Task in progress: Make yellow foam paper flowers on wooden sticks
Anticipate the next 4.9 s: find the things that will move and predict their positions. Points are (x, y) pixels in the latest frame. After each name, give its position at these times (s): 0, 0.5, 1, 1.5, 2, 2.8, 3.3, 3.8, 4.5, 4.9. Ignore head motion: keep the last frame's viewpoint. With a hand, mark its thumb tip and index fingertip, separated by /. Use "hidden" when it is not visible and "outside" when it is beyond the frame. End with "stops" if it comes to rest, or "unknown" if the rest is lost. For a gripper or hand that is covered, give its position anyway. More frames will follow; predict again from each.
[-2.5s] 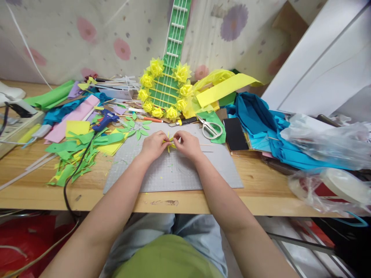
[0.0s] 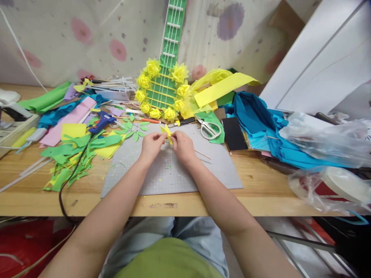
yellow foam flower on wooden stick: (168, 134) (166, 131) (159, 132) (163, 135) (167, 138) (162, 135) (158, 131) stops
left hand: (167, 134)/(166, 139) (166, 135)/(165, 139) (160, 133)/(160, 135) (164, 135)/(168, 137) (167, 137)/(169, 136) (161, 134)/(161, 132) (156, 132)/(154, 131) stops
right hand: (172, 137)/(170, 139) (167, 140)/(165, 141) (183, 134)/(183, 132) (173, 137)/(173, 132) (174, 137)/(174, 135) (171, 138)/(173, 135) (166, 145)/(171, 146) (167, 143)/(169, 148) (169, 142)/(171, 146) (168, 141)/(170, 144)

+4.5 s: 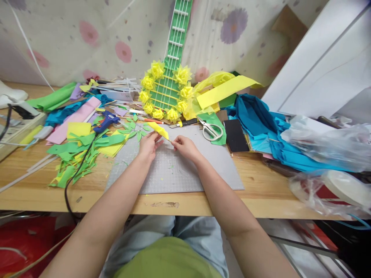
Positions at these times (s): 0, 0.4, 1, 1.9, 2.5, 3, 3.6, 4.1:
yellow foam flower on wooden stick: (161, 131) (161, 129) (159, 131) (158, 136) (159, 139) (163, 136) stops
left hand: (159, 132)/(158, 131) (157, 131)/(156, 131) (157, 130)/(155, 132) (154, 134)/(153, 137) (156, 134)/(153, 139) (158, 138)/(157, 133) stops

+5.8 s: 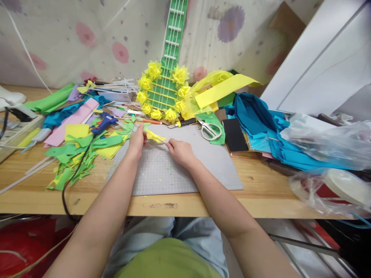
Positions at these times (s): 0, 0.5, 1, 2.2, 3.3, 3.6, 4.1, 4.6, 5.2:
yellow foam flower on wooden stick: (156, 137) (156, 138) (155, 136) (158, 128) (158, 129) (158, 130) (147, 129) (164, 139) (176, 133)
left hand: (145, 124)/(147, 134) (153, 135)/(151, 138) (152, 136)/(150, 139) (159, 132)/(158, 135) (158, 131)/(156, 135) (159, 130)/(158, 136) (142, 130)/(145, 132) (157, 136)/(157, 144) (169, 136)/(172, 142)
right hand: (167, 144)/(169, 146) (166, 145)/(169, 147) (166, 146)/(168, 147) (167, 142)/(170, 143) (165, 144)/(167, 146) (166, 143)/(168, 146) (168, 148)/(171, 148) (165, 146)/(168, 143) (176, 140)/(178, 141)

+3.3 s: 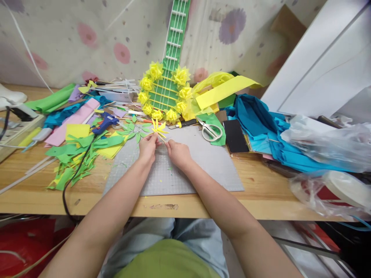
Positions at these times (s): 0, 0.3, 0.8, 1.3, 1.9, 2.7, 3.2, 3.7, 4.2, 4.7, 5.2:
yellow foam flower on wooden stick: (159, 130) (159, 130) (148, 130) (164, 139) (177, 134) (174, 137) (168, 135) (170, 136) stops
left hand: (159, 131)/(157, 136) (160, 131)/(158, 136) (143, 130)/(146, 132) (158, 136)/(158, 144) (170, 137)/(172, 142) (171, 145)/(167, 142) (165, 140)/(157, 134) (166, 141)/(165, 135) (166, 142)/(167, 138) stops
right hand: (166, 144)/(168, 146) (166, 144)/(169, 146) (169, 148)/(171, 149) (166, 147)/(169, 144) (177, 141)/(179, 141) (178, 142)/(177, 139) (171, 140)/(170, 140) (174, 142)/(166, 136) (173, 143)/(169, 139) stops

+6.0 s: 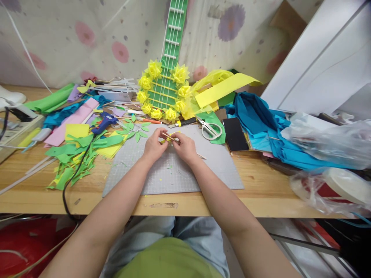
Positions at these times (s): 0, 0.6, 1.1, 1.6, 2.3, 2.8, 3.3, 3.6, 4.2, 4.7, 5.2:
left hand: (166, 141)/(168, 132) (164, 143)/(167, 130) (170, 140)/(168, 131) (171, 140)/(168, 131) (172, 144)/(166, 133) (171, 142)/(163, 133) (171, 141)/(167, 139) (169, 140)/(168, 140) (168, 142)/(166, 142) (168, 140)/(166, 143) (168, 140)/(166, 145)
right hand: (174, 141)/(170, 139) (175, 142)/(171, 138) (174, 142)/(172, 137) (173, 141)/(172, 136) (178, 134)/(176, 133) (174, 139)/(173, 140) (171, 140)/(176, 143) (173, 139)/(174, 142) (174, 140)/(171, 138) (169, 144)/(168, 141) (170, 143)/(170, 143)

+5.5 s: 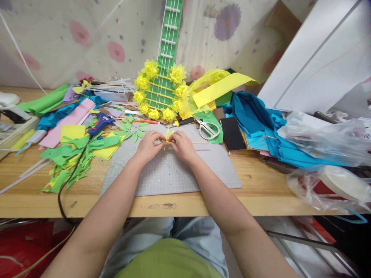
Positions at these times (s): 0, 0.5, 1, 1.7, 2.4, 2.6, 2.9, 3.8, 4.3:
left hand: (167, 143)/(165, 141) (165, 141)/(163, 143) (159, 143)/(165, 140) (162, 146)/(166, 145) (161, 142)/(161, 141) (168, 143)/(162, 144) (168, 140)/(166, 142) (165, 139)/(164, 142) (163, 137)/(163, 138)

